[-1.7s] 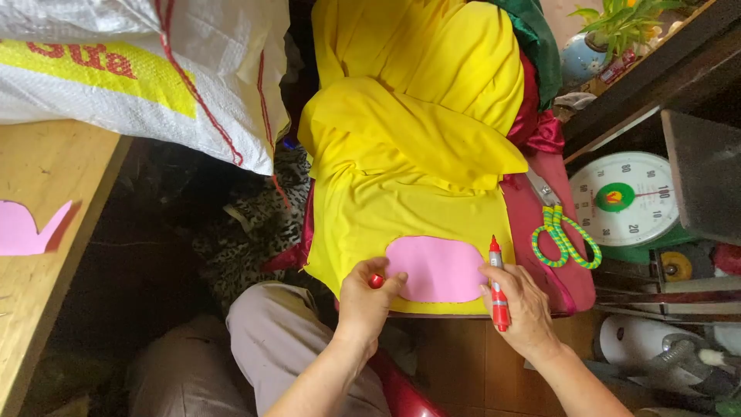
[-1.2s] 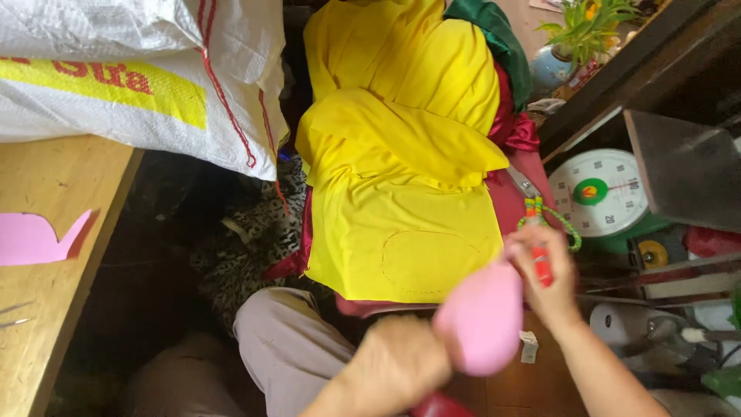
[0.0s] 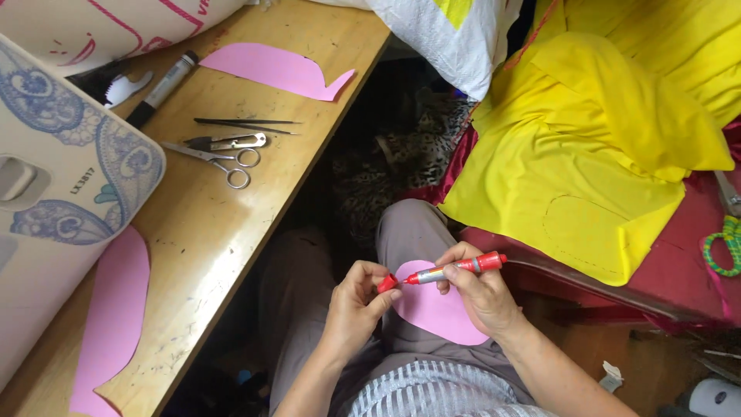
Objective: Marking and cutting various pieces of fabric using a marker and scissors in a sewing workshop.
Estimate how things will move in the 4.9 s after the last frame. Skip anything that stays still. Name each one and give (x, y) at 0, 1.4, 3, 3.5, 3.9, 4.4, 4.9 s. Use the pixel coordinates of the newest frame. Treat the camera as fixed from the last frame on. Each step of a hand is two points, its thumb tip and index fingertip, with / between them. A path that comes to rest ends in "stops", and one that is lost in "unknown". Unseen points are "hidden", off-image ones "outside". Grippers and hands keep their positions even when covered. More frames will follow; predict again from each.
pink fish-shaped paper template: (440, 308) (441, 285) (294, 58) (289, 75) stops
red marker: (454, 270) (405, 133) (244, 99) stops
red marker cap: (387, 283) (346, 120) (179, 79) hidden hidden hidden hidden
large yellow fabric: (602, 127) (602, 127) (602, 127) (602, 127) (602, 127) (590, 121) (588, 121)
long pink paper template: (112, 319) (112, 319) (131, 266) hidden hidden hidden hidden
left hand: (400, 292)/(388, 280) (415, 293)/(397, 254) (209, 304)/(140, 293) unknown
right hand: (446, 269)/(440, 267) (400, 142)/(394, 121) (343, 91)/(344, 69) (662, 201)/(662, 196) (646, 203)/(636, 192) (638, 249)/(651, 239) (680, 286)/(689, 277)

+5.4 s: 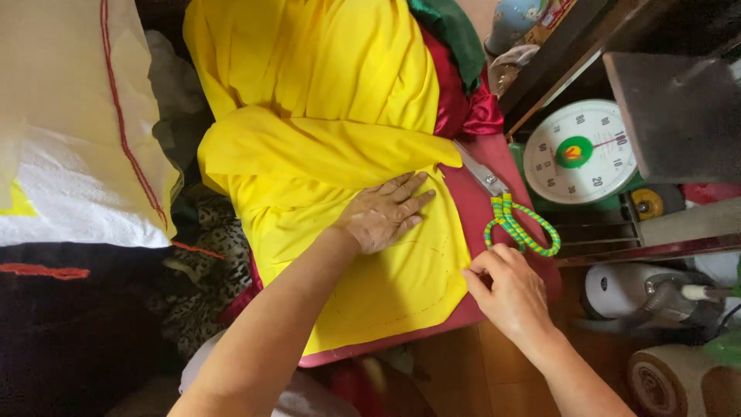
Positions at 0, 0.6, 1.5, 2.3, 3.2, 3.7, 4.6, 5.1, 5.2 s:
large scissors with green and yellow handles: (501, 199) (501, 199) (501, 202) (548, 311) outside outside outside outside outside
left hand: (420, 218)/(432, 195) (421, 218)/(433, 193) (410, 217)/(422, 190) (300, 365)/(295, 357) (297, 356)/(298, 359) (296, 370)/(298, 366) (296, 369)/(298, 366) (292, 371)/(293, 370) (293, 371)/(292, 371)
right hand: (466, 276)/(476, 274) (458, 266)/(464, 262) (513, 252)/(519, 229) (516, 357)/(520, 343) outside outside outside outside outside

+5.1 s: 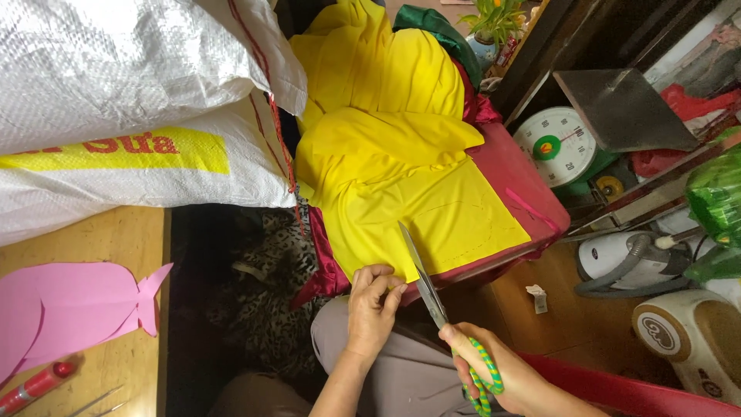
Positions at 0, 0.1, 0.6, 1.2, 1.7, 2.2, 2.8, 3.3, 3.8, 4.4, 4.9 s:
large scissors with green and yellow handles: (443, 324) (440, 325) (432, 306) (481, 307) (614, 209) (585, 176) (546, 163) (534, 157) (522, 159) (495, 164) (478, 173)
left hand: (403, 285)/(402, 286) (403, 286)/(402, 287) (402, 289)/(401, 289) (385, 274)/(384, 275) (520, 243)/(508, 226) (514, 214)/(512, 216) (519, 218)/(522, 212) (519, 218)/(522, 213) (518, 219)/(523, 212) (517, 221)/(519, 214) (515, 222)/(515, 219)
right hand: (440, 328)/(445, 352) (436, 333)/(445, 355) (430, 316)/(433, 335) (490, 311)/(507, 350) (629, 224)/(615, 207) (611, 183)/(584, 181) (575, 167)/(545, 171) (558, 170)/(534, 171) (546, 173)/(521, 173) (520, 179)/(497, 179) (500, 188)/(477, 186)

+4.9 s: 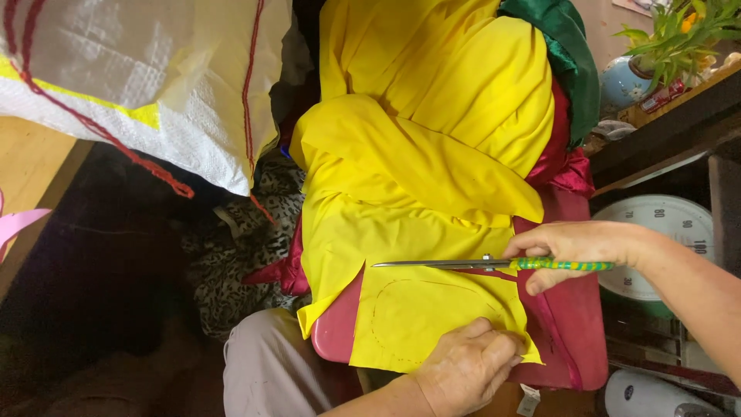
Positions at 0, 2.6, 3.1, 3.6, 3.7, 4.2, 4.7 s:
large scissors with green and yellow handles: (498, 264) (525, 309) (531, 319) stops
large yellow fabric: (423, 153) (423, 153) (418, 153) (414, 153) (417, 155) (413, 163) (406, 167)
small yellow fabric piece with traced outline: (434, 319) outside outside hidden hidden hidden hidden
right hand: (525, 293)/(500, 268) (499, 342)/(524, 309) (452, 262)/(457, 257) (524, 219)/(530, 214) (530, 215)/(534, 211) (411, 330)/(404, 323) (420, 371)/(419, 356)

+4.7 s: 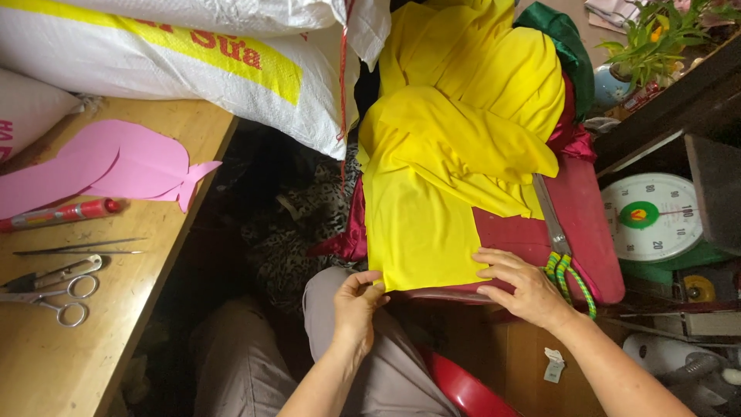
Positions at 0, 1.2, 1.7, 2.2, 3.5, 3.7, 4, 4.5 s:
left hand: (381, 284)/(379, 274) (320, 264)/(329, 253) (418, 295)/(424, 271) (423, 289)/(424, 268) (417, 254)/(415, 252) (418, 256)/(415, 253) stops
right hand: (480, 289)/(478, 279) (458, 292)/(465, 290) (473, 283)/(476, 272) (449, 289)/(454, 276) (436, 278)/(452, 264) (450, 264)/(454, 264) stops

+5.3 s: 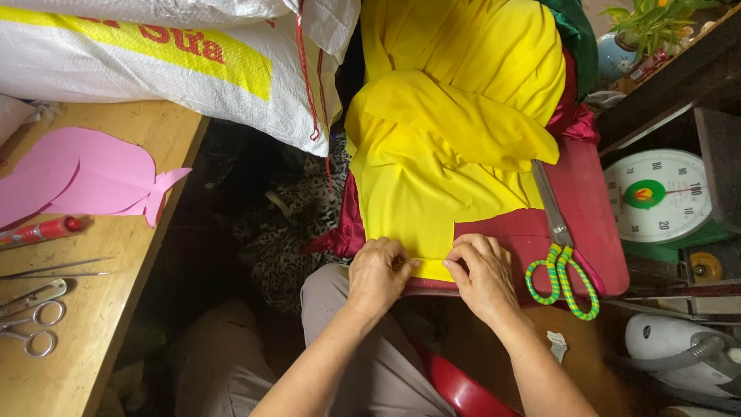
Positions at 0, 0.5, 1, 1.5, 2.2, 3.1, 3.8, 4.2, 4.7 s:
large scissors with green and yellow handles: (562, 242) (562, 242) (562, 242) (562, 242) (562, 242) (562, 242) (562, 242) (561, 243) (540, 333)
left hand: (415, 265)/(404, 264) (411, 265)/(403, 263) (405, 268)/(404, 255) (378, 265)/(382, 245) (366, 259)/(361, 248) (365, 268)/(365, 269) (360, 271)/(355, 271) (369, 268)/(380, 277) (376, 264)/(382, 270)
right hand: (445, 264)/(451, 263) (448, 267)/(450, 264) (447, 281)/(441, 280) (449, 278)/(444, 276) (448, 284)/(448, 274) (450, 283)/(449, 274) (472, 273)/(474, 269) (548, 285)/(560, 260) (514, 378)/(520, 358)

